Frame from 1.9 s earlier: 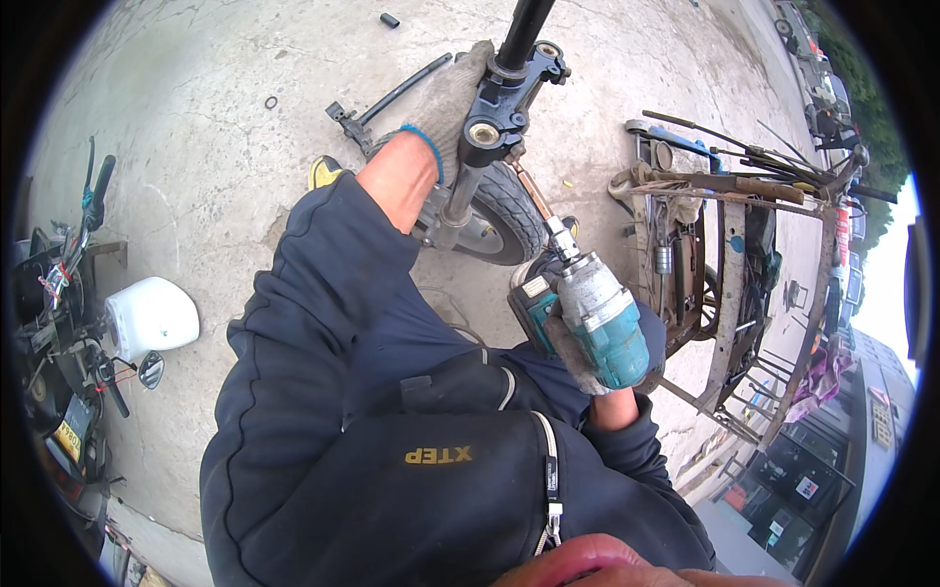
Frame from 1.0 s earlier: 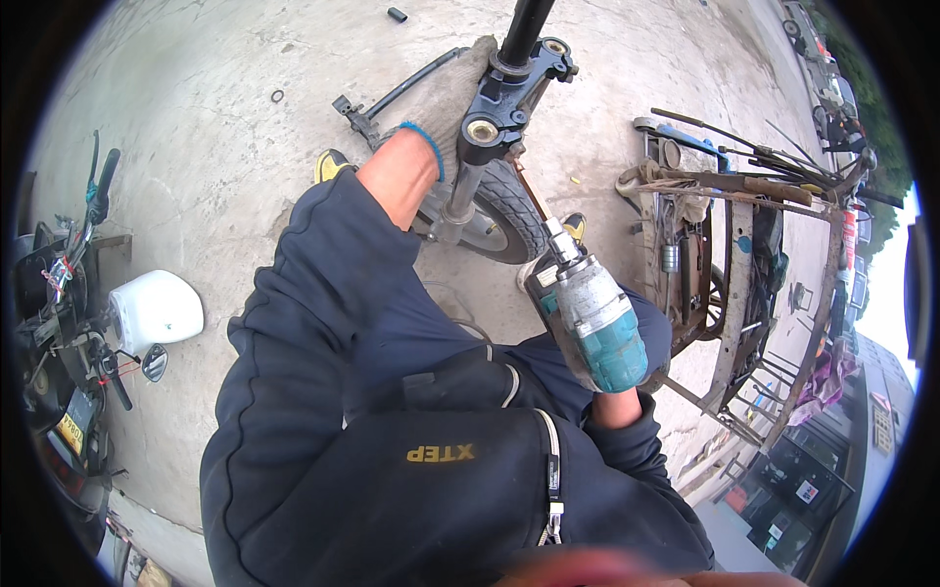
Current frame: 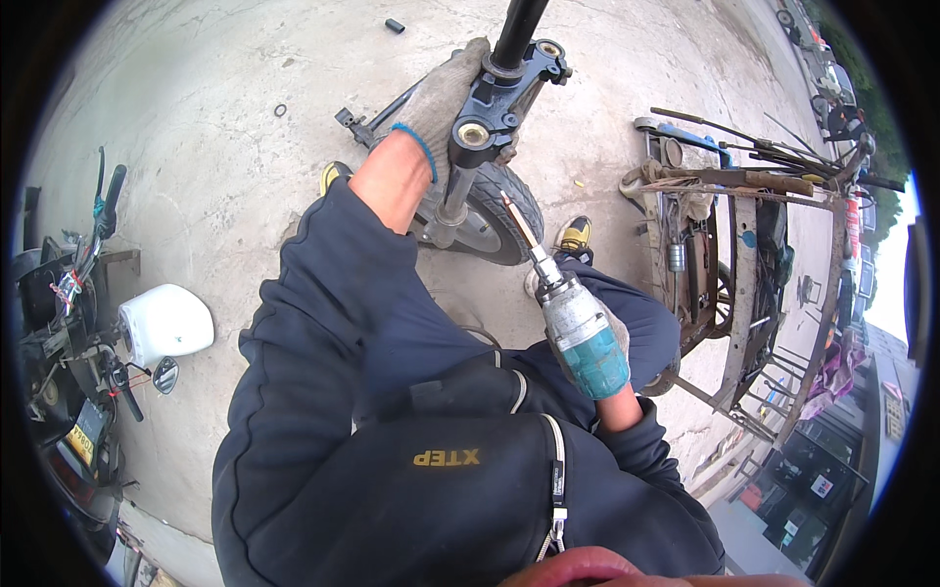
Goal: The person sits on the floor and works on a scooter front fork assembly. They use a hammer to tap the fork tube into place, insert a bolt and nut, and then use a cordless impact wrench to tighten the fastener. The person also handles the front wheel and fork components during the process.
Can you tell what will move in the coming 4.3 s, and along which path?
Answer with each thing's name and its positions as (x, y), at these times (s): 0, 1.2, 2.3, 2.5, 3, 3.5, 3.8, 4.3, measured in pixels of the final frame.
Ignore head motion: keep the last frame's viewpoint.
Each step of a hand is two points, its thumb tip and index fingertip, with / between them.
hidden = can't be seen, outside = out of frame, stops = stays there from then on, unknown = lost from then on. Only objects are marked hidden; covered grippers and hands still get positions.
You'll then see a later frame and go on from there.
teal cordless impact wrench: (580, 327) (623, 307) (598, 321) (595, 322) (595, 317) (596, 321) (587, 325) (583, 325)
left hand: (478, 41)/(514, 82) (469, 40)/(515, 81) (479, 43)/(513, 85) (478, 45)/(513, 88) (490, 46)/(545, 76) (485, 52)/(531, 83) (486, 50)/(531, 85) (538, 66)/(547, 89)
right hand: (563, 323)/(562, 297) (563, 341)/(569, 293) (570, 313)/(582, 287) (570, 313)/(581, 282) (558, 319)/(563, 290) (559, 318)/(573, 287) (568, 315)/(580, 282) (553, 317)/(562, 288)

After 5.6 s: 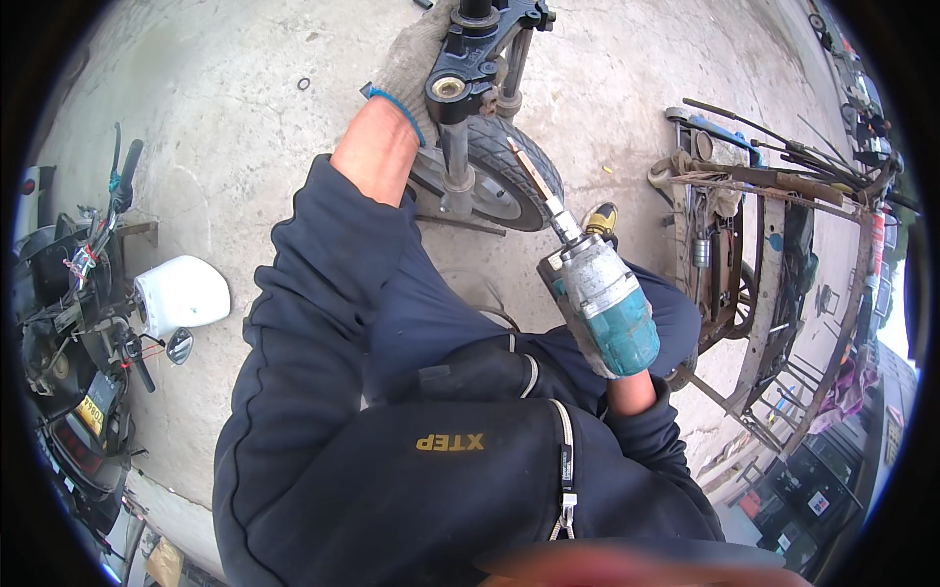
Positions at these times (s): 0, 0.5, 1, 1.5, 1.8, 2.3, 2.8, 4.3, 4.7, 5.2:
teal cordless impact wrench: (604, 296) (603, 286) (637, 266) (594, 296) (608, 282) (601, 287) (593, 298) (592, 301) (598, 299) (583, 305)
left hand: (511, 40)/(532, 13) (506, 7)/(539, 12) (531, 20)/(546, 15) outside/(511, 32) (506, 20)/(537, 20) (537, 13)/(551, 26) (549, 23)/(560, 35) (544, 19)/(559, 39) (563, 29)/(575, 48) (547, 23)/(561, 48)
right hand: (576, 296)/(577, 267) (560, 292)/(567, 259) (579, 297)/(584, 249) (588, 296)/(598, 252) (558, 293)/(559, 256) (586, 300)/(564, 265) (560, 306)/(576, 267) (574, 300)/(588, 259) (559, 307)/(580, 265) (570, 300)/(584, 255)

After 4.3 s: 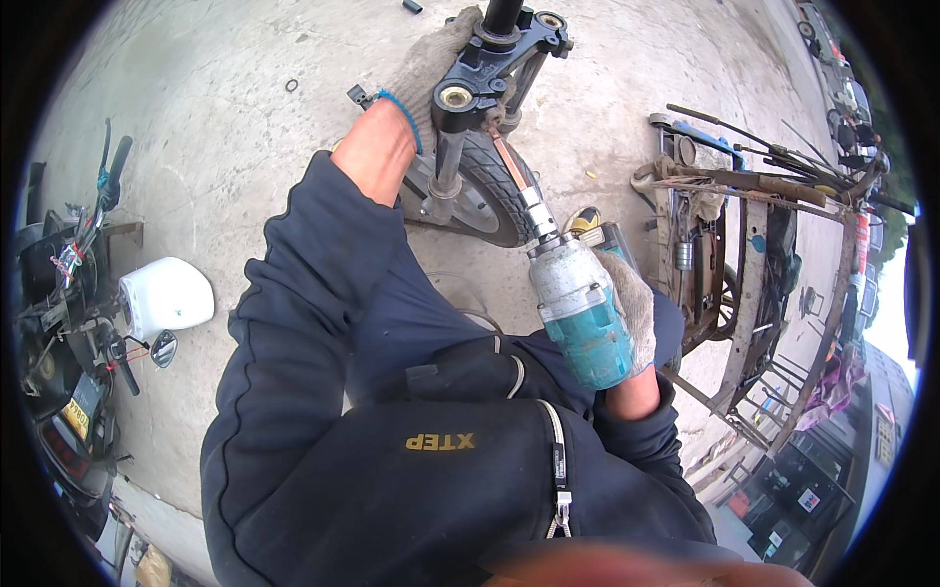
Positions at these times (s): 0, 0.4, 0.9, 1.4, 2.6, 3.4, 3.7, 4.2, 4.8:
teal cordless impact wrench: (576, 301) (582, 300) (567, 305) (569, 302) (564, 303) (589, 293) (601, 284) (603, 267) (581, 282)
scooter front fork with wheel: (461, 132) (466, 131) (457, 134) (454, 133) (447, 126) (447, 127) (450, 124) stops
left hand: (532, 25)/(546, 44) (551, 35)/(562, 53) (535, 28)/(548, 53) (487, 13)/(527, 41) outside/(507, 39) (504, 8)/(537, 36) (480, 7)/(528, 38) outside/(532, 20) outside/(530, 27)
right hand: (557, 300)/(571, 260) (543, 307)/(563, 266) (554, 300)/(567, 256) (554, 290)/(564, 261) (545, 304)/(551, 269) (548, 303)/(556, 265) (546, 299)/(549, 257) (559, 268)/(554, 233) (548, 285)/(562, 246)

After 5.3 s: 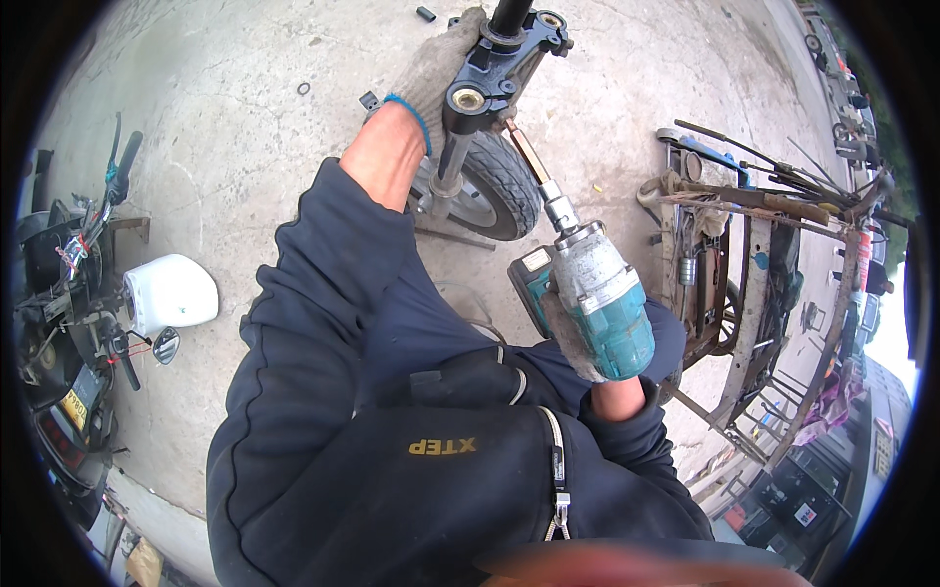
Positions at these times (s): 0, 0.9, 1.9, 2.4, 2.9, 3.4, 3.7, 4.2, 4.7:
teal cordless impact wrench: (598, 293) (591, 295) (589, 283) (585, 290) (579, 291) (588, 269) (500, 274) (493, 255) (512, 272)
scooter front fork with wheel: (468, 132) (464, 132) (453, 124) (448, 127) (448, 123) (449, 116) (457, 91) (454, 84) (464, 92)
left hand: (496, 15)/(552, 49) (477, 12)/(511, 52) outside/(550, 39) outside/(538, 34) (493, 2)/(542, 34) (505, 11)/(517, 21) (423, 1)/(461, 37) (410, 2)/(443, 49) (432, 3)/(458, 55)
right hand: (555, 296)/(556, 267) (563, 286)/(563, 256) (574, 277)/(563, 243) (554, 292)/(552, 259) (542, 297)/(543, 267) (528, 300)/(534, 247) (516, 279)/(521, 236) (519, 263)/(504, 231) (534, 288)/(550, 239)

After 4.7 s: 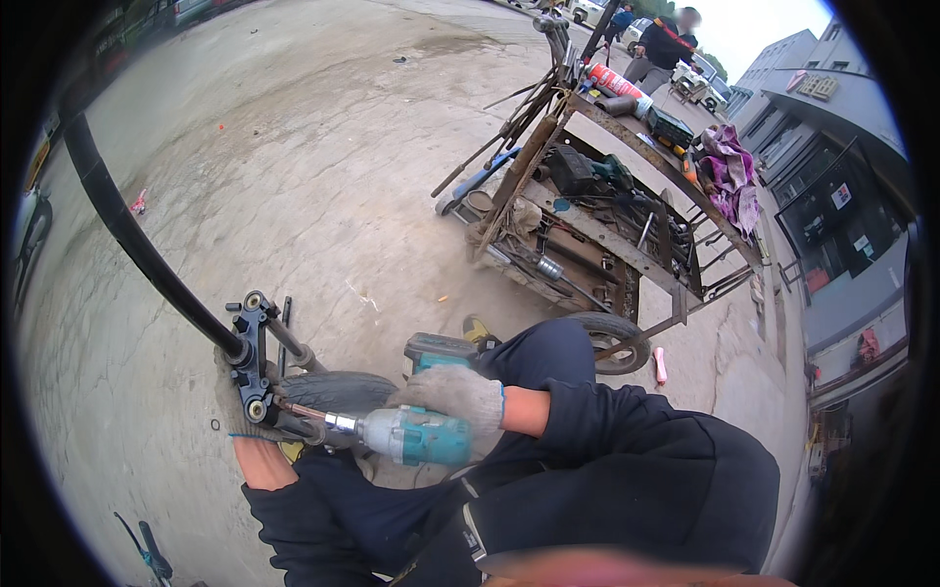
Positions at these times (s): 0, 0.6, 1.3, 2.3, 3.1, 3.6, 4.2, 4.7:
teal cordless impact wrench: (411, 434) (422, 422) (448, 373) hidden hidden (427, 420) stops
scooter front fork with wheel: (276, 373) (272, 373) (276, 389) (319, 356) (327, 368) (304, 413) (276, 424) (272, 402)
left hand: (211, 342)/(252, 356) (201, 340)/(236, 352) (215, 345)/(246, 342) (292, 285)/(320, 287) (316, 287)/(341, 282) (235, 369)/(261, 344) (200, 413)/(246, 398) (200, 384)/(246, 371)
right hand: (420, 436)/(397, 401) (426, 414)/(409, 403) (448, 388)/(451, 379) (346, 259)/(335, 283) (342, 278)/(334, 281) (314, 339)/(320, 307) (359, 343)/(367, 311) (317, 450)/(299, 383)

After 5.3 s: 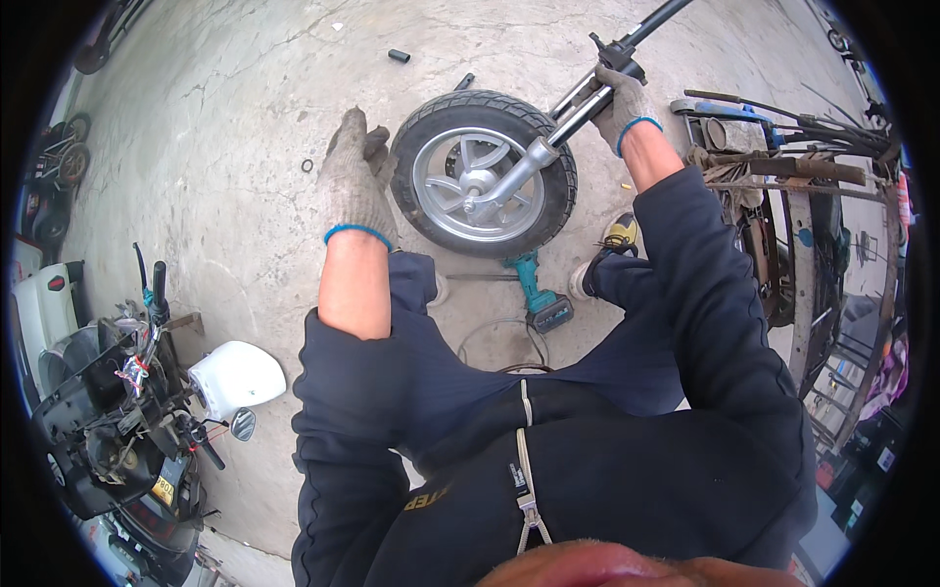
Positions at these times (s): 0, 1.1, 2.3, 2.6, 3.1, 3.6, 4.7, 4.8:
left hand: (350, 111)/(360, 118) (547, 131)/(564, 144) (562, 206)/(554, 159) (498, 137)/(494, 123) (468, 197)/(459, 187) (480, 181)/(474, 181) (472, 181)/(466, 177) (474, 179)/(468, 175)
right hand: (596, 67)/(596, 72) (581, 107)/(571, 126) (624, 177)/(631, 184) (569, 211)/(578, 205) (543, 196)/(543, 189) (528, 181)/(527, 176) (538, 186)/(536, 180) (540, 188)/(538, 182)

